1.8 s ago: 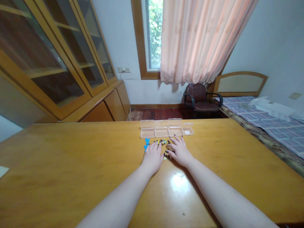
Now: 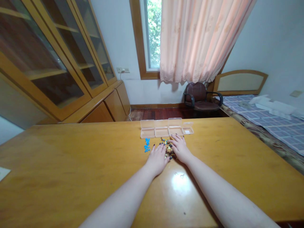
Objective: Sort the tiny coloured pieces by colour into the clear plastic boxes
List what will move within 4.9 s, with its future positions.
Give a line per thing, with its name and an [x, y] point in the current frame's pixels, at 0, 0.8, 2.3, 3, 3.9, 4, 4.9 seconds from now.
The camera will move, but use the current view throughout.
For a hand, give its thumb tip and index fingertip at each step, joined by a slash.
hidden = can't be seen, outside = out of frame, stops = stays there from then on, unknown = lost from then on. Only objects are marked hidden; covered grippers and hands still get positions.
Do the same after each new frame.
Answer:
left hand: [170, 157]/[167, 146] [159, 152]/[160, 148] [163, 154]/[162, 146] [161, 158]/[160, 149] [159, 157]/[157, 146] [160, 157]/[158, 147] [159, 157]/[156, 149]
right hand: [171, 145]/[168, 142] [168, 151]/[163, 148] [169, 151]/[166, 147] [166, 151]/[165, 139] [167, 152]/[164, 141] [167, 154]/[163, 142] [169, 149]/[168, 139]

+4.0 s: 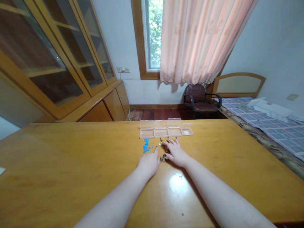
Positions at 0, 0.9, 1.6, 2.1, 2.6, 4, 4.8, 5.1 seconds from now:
left hand: [159, 158]/[157, 147] [157, 158]/[154, 150] [158, 155]/[155, 146] [155, 156]/[152, 148] [155, 157]/[158, 148] [158, 159]/[148, 149] [161, 155]/[157, 144] [163, 156]/[163, 146]
right hand: [165, 154]/[162, 142] [168, 150]/[167, 140] [167, 148]/[166, 138] [163, 162]/[159, 148] [163, 162]/[159, 150] [168, 152]/[164, 146] [173, 146]/[169, 139] [178, 139]/[175, 136]

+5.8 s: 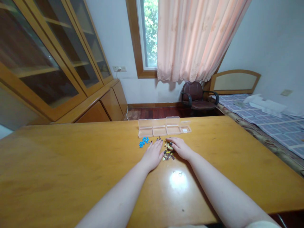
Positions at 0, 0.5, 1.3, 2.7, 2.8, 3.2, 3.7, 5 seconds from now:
left hand: [164, 153]/[164, 143] [165, 154]/[166, 151] [163, 154]/[163, 145] [165, 155]/[164, 145] [165, 155]/[165, 145] [169, 154]/[169, 145] [166, 153]/[167, 144] [162, 151]/[162, 142]
right hand: [171, 144]/[166, 140] [171, 145]/[166, 142] [169, 148]/[165, 144] [172, 143]/[168, 142] [172, 142]/[169, 143] [174, 141]/[171, 144] [172, 143]/[168, 141] [174, 143]/[171, 145]

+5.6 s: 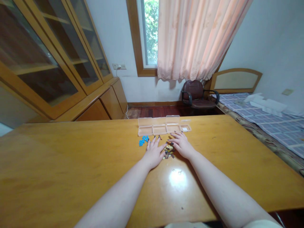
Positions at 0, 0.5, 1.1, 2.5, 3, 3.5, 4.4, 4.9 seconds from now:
left hand: [165, 152]/[167, 145] [164, 149]/[163, 141] [159, 148]/[162, 142] [167, 152]/[168, 144] [163, 149]/[161, 139] [161, 147]/[158, 139] [164, 151]/[165, 142] [163, 149]/[162, 140]
right hand: [172, 143]/[168, 142] [173, 142]/[170, 143] [172, 142]/[168, 139] [177, 137]/[174, 140] [175, 140]/[174, 144] [176, 139]/[176, 144] [177, 137]/[176, 140] [177, 141]/[177, 147]

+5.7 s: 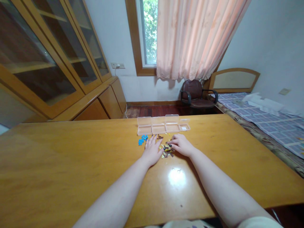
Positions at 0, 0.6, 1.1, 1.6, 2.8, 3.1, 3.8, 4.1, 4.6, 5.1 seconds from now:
left hand: [163, 149]/[162, 140] [164, 150]/[165, 143] [165, 150]/[166, 142] [165, 150]/[164, 141] [165, 154]/[165, 143] [169, 162]/[168, 147] [170, 166]/[164, 150] [169, 162]/[164, 147] [163, 153]/[162, 142] [160, 156]/[158, 149]
right hand: [170, 145]/[167, 144] [171, 143]/[168, 144] [173, 138]/[170, 138] [167, 144]/[165, 135] [173, 142]/[167, 139] [171, 146]/[165, 143] [174, 142]/[172, 137] [173, 144]/[172, 146] [172, 144]/[169, 142] [164, 152]/[161, 142]

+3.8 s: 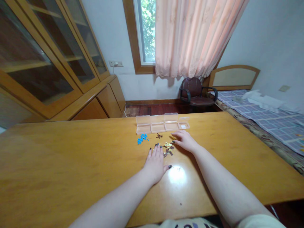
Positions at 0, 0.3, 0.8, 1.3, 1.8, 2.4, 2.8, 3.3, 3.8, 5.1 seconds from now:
pile of tiny mixed yellow, cream and brown pieces: [168, 149] [167, 149] [167, 149] [163, 152] [165, 150] [165, 151] [166, 151] [165, 151] [167, 150] [163, 152]
left hand: [170, 165]/[163, 149] [169, 160]/[164, 146] [163, 152]/[161, 141] [159, 155]/[158, 148] [161, 154]/[156, 144] [161, 152]/[160, 142] [163, 154]/[162, 144] [163, 156]/[164, 146] [166, 159]/[167, 147] [155, 152]/[157, 151]
right hand: [174, 140]/[171, 135] [173, 142]/[171, 144] [171, 142]/[168, 141] [164, 151]/[161, 141] [168, 145]/[165, 141] [167, 147]/[164, 144] [167, 148]/[164, 146] [167, 151]/[164, 150] [170, 144]/[166, 144] [166, 155]/[162, 151]

